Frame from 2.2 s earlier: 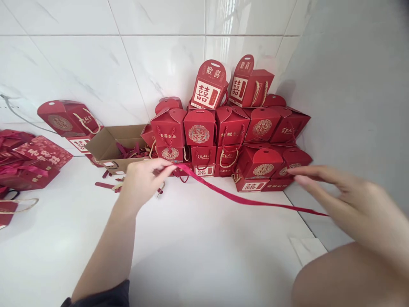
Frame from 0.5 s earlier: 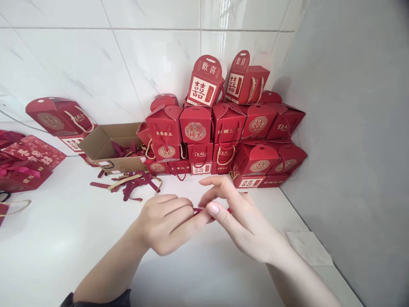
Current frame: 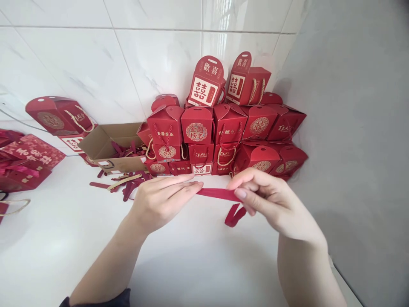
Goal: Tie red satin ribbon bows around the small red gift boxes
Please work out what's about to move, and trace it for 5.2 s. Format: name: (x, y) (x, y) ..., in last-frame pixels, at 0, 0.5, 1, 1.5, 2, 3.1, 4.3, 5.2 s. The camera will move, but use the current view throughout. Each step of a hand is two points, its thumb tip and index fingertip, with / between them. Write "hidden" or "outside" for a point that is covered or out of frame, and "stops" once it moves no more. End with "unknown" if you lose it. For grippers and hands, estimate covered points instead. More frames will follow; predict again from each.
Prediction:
red satin ribbon: (230, 198) (272, 212) (236, 231) stops
small red gift box with red cord handle: (259, 159) (257, 159) (246, 191) (216, 196) (210, 193) (208, 192) (204, 203) (201, 204)
left hand: (190, 189)/(202, 188) (197, 193)/(197, 194) (214, 195)/(208, 165) (199, 181)/(198, 188) (195, 185)/(202, 177) (194, 193)/(194, 156) (199, 179)/(192, 193) (204, 183)/(202, 188)
right hand: (237, 190)/(229, 188) (257, 157)/(266, 150) (263, 193)/(269, 194) (233, 213)/(240, 211) (235, 184)/(241, 196) (241, 189)/(263, 219) (218, 189)/(226, 197) (214, 207)/(212, 210)

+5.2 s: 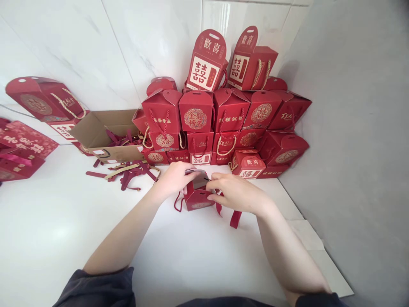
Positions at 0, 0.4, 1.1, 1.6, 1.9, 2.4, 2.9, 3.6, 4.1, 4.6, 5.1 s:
red satin ribbon: (236, 217) (236, 217) (236, 217) (236, 217) (234, 204) (258, 211) (231, 251) (227, 246) (226, 247) (225, 233) (225, 229)
small red gift box with red cord handle: (199, 193) (203, 193) (200, 201) (204, 200) (204, 200) (204, 200) (201, 199) stops
left hand: (202, 172)/(200, 177) (197, 176)/(201, 175) (198, 196)/(198, 186) (204, 178)/(207, 174) (232, 210)/(229, 210) (210, 203)/(206, 210) (198, 186)/(200, 188) (198, 193)/(201, 191) (206, 193)/(212, 196) (201, 178)/(210, 169) (197, 192)/(201, 178)
right hand: (212, 195)/(210, 198) (209, 206)/(197, 192) (212, 202)/(212, 203) (215, 185)/(218, 187) (223, 184)/(222, 182) (260, 194)/(254, 187) (213, 201)/(220, 215) (213, 200)/(220, 215) (214, 197)/(215, 210) (212, 183)/(217, 171) (206, 172)/(209, 167)

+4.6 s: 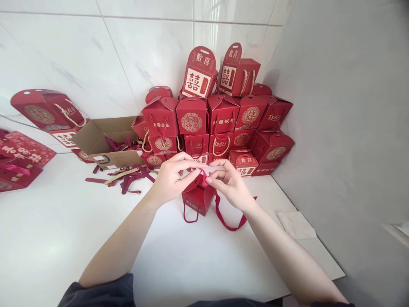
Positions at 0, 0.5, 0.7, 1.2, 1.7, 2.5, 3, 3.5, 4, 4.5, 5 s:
red satin ribbon: (222, 219) (222, 217) (222, 216) (222, 216) (222, 215) (214, 194) (208, 190) (207, 180) (202, 174) (195, 162) (190, 168)
small red gift box with red cord handle: (199, 194) (199, 194) (199, 194) (198, 195) (197, 195) (200, 195) (200, 195) (196, 198) (191, 209) stops
left hand: (199, 174)/(206, 166) (196, 189)/(199, 176) (193, 189)/(197, 174) (185, 182)/(196, 176) (188, 177)/(196, 175) (168, 158)/(169, 154) (197, 182)/(188, 190) (181, 179)/(175, 189) (182, 171)/(191, 162) (192, 153)/(191, 150) (195, 152)/(187, 152)
right hand: (209, 177)/(213, 167) (203, 168)/(206, 165) (205, 166)/(207, 162) (199, 176)/(200, 172) (196, 176)/(196, 173) (228, 182)/(226, 188) (217, 191)/(219, 202) (223, 169)/(229, 175) (214, 148)/(216, 148) (204, 156)/(202, 153) (197, 161)/(198, 160)

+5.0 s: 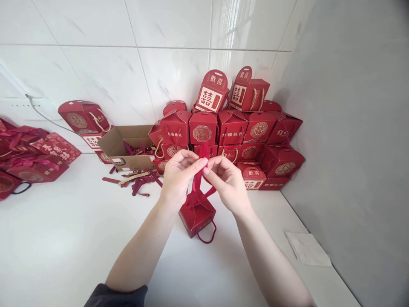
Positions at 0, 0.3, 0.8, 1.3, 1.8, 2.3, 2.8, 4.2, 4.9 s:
red satin ribbon: (199, 175) (203, 178) (220, 176) (223, 176) (230, 174) (233, 175) (226, 175) (234, 186) (243, 179)
small red gift box with red cord handle: (197, 214) (197, 214) (199, 214) (204, 217) (213, 218) (214, 220) (214, 219) (217, 223) (219, 223)
left hand: (205, 161)/(198, 159) (211, 164)/(201, 161) (203, 209)/(213, 195) (205, 221)/(214, 198) (214, 216)/(217, 210) (216, 215)/(219, 214) (215, 220)/(216, 207) (217, 222)/(218, 216) (220, 215)/(223, 212)
right hand: (206, 168)/(207, 168) (216, 162)/(215, 163) (230, 160)/(229, 166) (240, 157)/(238, 164) (247, 155)/(244, 162) (250, 156)/(247, 164) (238, 157)/(237, 164) (255, 164)/(250, 171) (263, 156)/(261, 164)

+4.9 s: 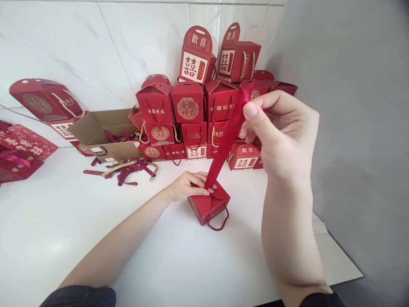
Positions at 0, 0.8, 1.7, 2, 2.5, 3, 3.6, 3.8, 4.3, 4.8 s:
red satin ribbon: (227, 141) (209, 160) (214, 180) (214, 180) (226, 178) (196, 193) (182, 214) (182, 213) (208, 193) (194, 203)
small red gift box with red cord handle: (208, 202) (211, 205) (211, 207) (210, 207) (212, 208) (219, 200) (204, 217) (206, 212) stops
left hand: (210, 195)/(213, 191) (215, 197)/(218, 193) (215, 197)/(217, 195) (215, 197)/(216, 196) (216, 197)/(218, 195) (214, 191)/(212, 198) (211, 198)/(210, 199) (213, 200)/(212, 199) (210, 197)/(207, 199) (208, 197)/(203, 204)
right hand: (249, 105)/(247, 118) (219, 127)/(216, 129) (221, 181)/(218, 183) (215, 185)/(214, 187) (246, 164)/(247, 167) (176, 220)/(174, 223) (198, 189)/(196, 191) (217, 175)/(213, 182) (214, 188)/(220, 189) (213, 194)/(220, 193)

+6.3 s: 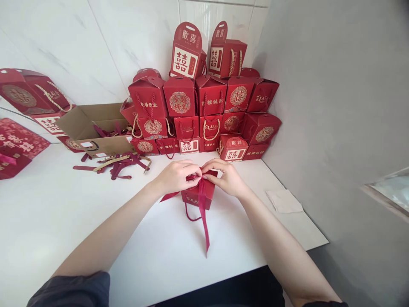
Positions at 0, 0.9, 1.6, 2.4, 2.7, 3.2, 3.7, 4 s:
red satin ribbon: (202, 192) (199, 193) (198, 190) (200, 188) (202, 185) (219, 169) (208, 176) (207, 176)
right hand: (205, 176)/(201, 175) (218, 173)/(211, 167) (219, 174)/(214, 169) (217, 170)/(210, 164) (214, 173)/(208, 169) (239, 158)/(233, 155) (209, 174)/(209, 175) (211, 177)/(211, 179)

